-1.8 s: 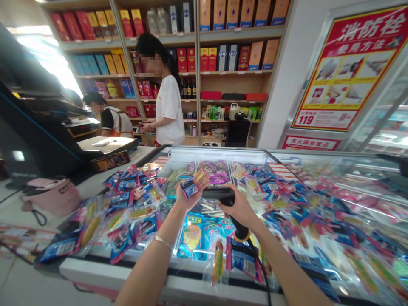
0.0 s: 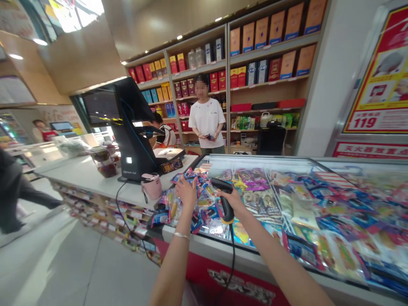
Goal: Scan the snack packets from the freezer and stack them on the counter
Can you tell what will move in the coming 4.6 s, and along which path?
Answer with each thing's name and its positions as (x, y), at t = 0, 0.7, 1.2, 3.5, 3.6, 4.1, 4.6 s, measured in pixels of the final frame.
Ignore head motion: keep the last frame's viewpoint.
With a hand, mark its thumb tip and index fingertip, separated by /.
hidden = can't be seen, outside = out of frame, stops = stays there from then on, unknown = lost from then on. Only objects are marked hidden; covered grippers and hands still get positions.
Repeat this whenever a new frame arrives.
black and yellow barcode scanner: (225, 197) (223, 202) (248, 190) (294, 200) (292, 200) (294, 202) (289, 201)
blue and pink snack packet: (188, 178) (194, 187) hidden hidden hidden hidden hidden
left hand: (196, 180)/(185, 177) (197, 190)/(188, 184) (211, 186)/(201, 179) unknown
right hand: (217, 193)/(221, 190) (216, 196)/(218, 194) (239, 182)/(242, 183) (291, 196)/(280, 185) (289, 199)/(278, 185) (292, 202)/(278, 182) (288, 198)/(280, 192)

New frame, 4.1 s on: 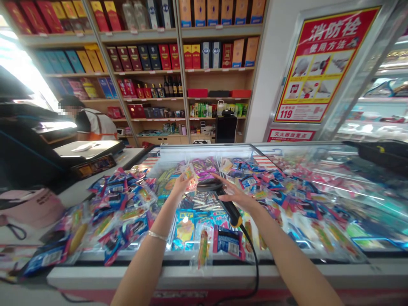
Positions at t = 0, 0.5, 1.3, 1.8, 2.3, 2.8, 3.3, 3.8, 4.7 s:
black and yellow barcode scanner: (222, 196) (221, 194) (225, 197) (225, 192) (178, 197) (146, 215) (146, 215) (216, 208) (246, 199)
clear packet with yellow snack: (189, 174) (186, 172) (188, 172) (188, 171) (144, 190) (73, 221) (75, 222) hidden hidden
clear packet with hot dog shaped snack: (203, 247) (203, 247) (203, 247) (203, 247) (203, 247) (203, 247) (203, 247) (203, 247) (211, 191)
right hand: (219, 198)/(212, 175) (219, 192)/(215, 185) (211, 195)/(216, 192) (215, 189)/(219, 188) (169, 193)/(172, 194) (137, 210)/(141, 210) (137, 210)/(142, 209) (208, 202)/(212, 202) (239, 192)/(241, 194)

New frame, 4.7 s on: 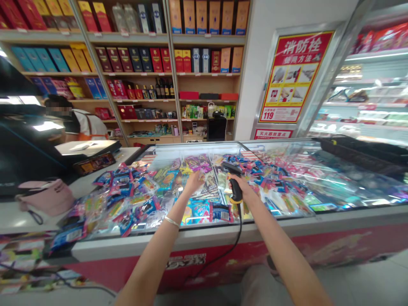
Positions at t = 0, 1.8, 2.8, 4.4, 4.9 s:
black and yellow barcode scanner: (234, 180) (224, 179) (219, 184) (219, 182) (218, 175)
clear packet with hot dog shaped snack: (207, 178) (196, 176) hidden (190, 167) (183, 167)
right hand: (228, 175)/(230, 177) (220, 174)/(221, 176) (217, 182)/(211, 171) (216, 181)/(211, 168) (215, 172)/(209, 164)

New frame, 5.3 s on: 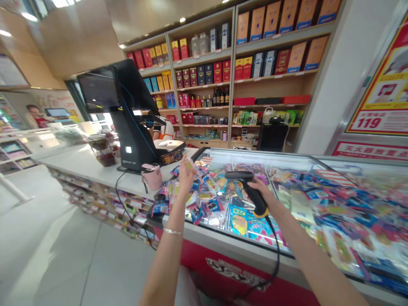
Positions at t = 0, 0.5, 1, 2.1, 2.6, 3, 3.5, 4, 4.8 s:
black and yellow barcode scanner: (250, 188) (224, 195) (225, 197) (386, 221) outside outside (397, 240) (322, 197) (287, 191)
clear packet with hot dog shaped snack: (189, 167) (174, 183) (176, 182) hidden hidden hidden hidden hidden hidden
clear packet with yellow snack: hidden hidden hidden hidden hidden hidden (301, 198) (252, 174) (246, 173)
left hand: (198, 169)/(191, 154) (175, 180)/(171, 176) (177, 180)/(175, 177) (274, 177)/(267, 166) (327, 206)/(320, 196) (332, 215)/(324, 202) (304, 207)/(301, 199) (263, 179)/(258, 176) (254, 176)/(245, 174)
right hand: (247, 184)/(242, 180) (218, 188)/(217, 192) (220, 191)/(218, 192) (364, 205)/(369, 210) (392, 235)/(393, 242) (392, 238)/(396, 242) (372, 224)/(377, 227) (306, 188)/(310, 190) (281, 195)/(280, 186)

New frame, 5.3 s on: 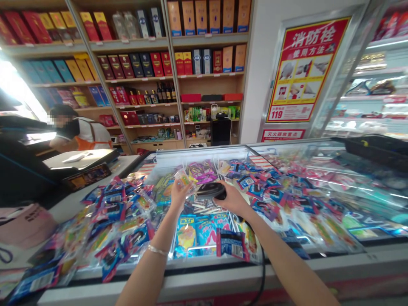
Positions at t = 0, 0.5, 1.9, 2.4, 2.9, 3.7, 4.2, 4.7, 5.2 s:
black and yellow barcode scanner: (218, 192) (218, 191) (155, 209) (163, 208) (161, 210) (269, 213) (291, 202) (290, 204) (229, 189)
clear packet with yellow snack: (186, 180) (187, 180) (81, 210) (80, 217) (76, 220) hidden hidden hidden hidden
blue and pink snack packet: hidden hidden hidden hidden hidden hidden (241, 176) (240, 180) (189, 179)
left hand: (192, 182)/(185, 180) (192, 181)/(185, 180) (89, 211)/(85, 206) (97, 218)/(89, 211) (94, 221)/(78, 215) (206, 196)/(199, 178) (247, 182)/(239, 170) (242, 185)/(238, 176) (187, 185)/(187, 176)
right hand: (215, 199)/(213, 189) (215, 198)/(214, 187) (145, 200)/(148, 205) (153, 202)/(156, 208) (151, 204)/(155, 205) (257, 198)/(260, 203) (282, 191)/(282, 197) (280, 192)/(282, 199) (217, 190)/(221, 183)

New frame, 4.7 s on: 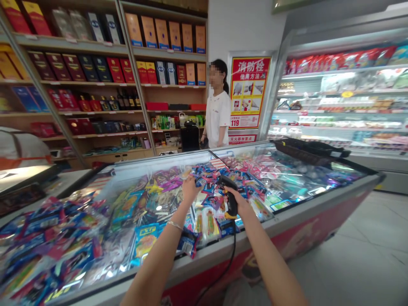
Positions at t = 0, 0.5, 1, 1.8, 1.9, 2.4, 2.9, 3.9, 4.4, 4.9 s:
black and yellow barcode scanner: (230, 195) (181, 191) (180, 196) (140, 201) (124, 207) (116, 221) (116, 222) (217, 193) (233, 196) (234, 196)
blue and pink snack packet: (197, 182) (147, 188) (141, 190) (46, 211) (17, 223) (25, 235) (25, 236) hidden hidden hidden
left hand: (199, 186)/(196, 179) (144, 194)/(145, 185) (142, 197)/(144, 187) (58, 209)/(39, 205) (34, 221)/(11, 217) (37, 235)/(31, 227) (33, 237)/(30, 230) (163, 187)/(158, 175) (206, 188)/(200, 182) (210, 192)/(205, 180)
right hand: (224, 187)/(225, 192) (170, 193)/(175, 187) (169, 196)/(174, 188) (121, 197)/(133, 193) (105, 203)/(117, 200) (106, 216)/(108, 219) (105, 219)/(107, 220) (207, 185)/(209, 186) (227, 188)/(228, 192) (228, 189)/(228, 193)

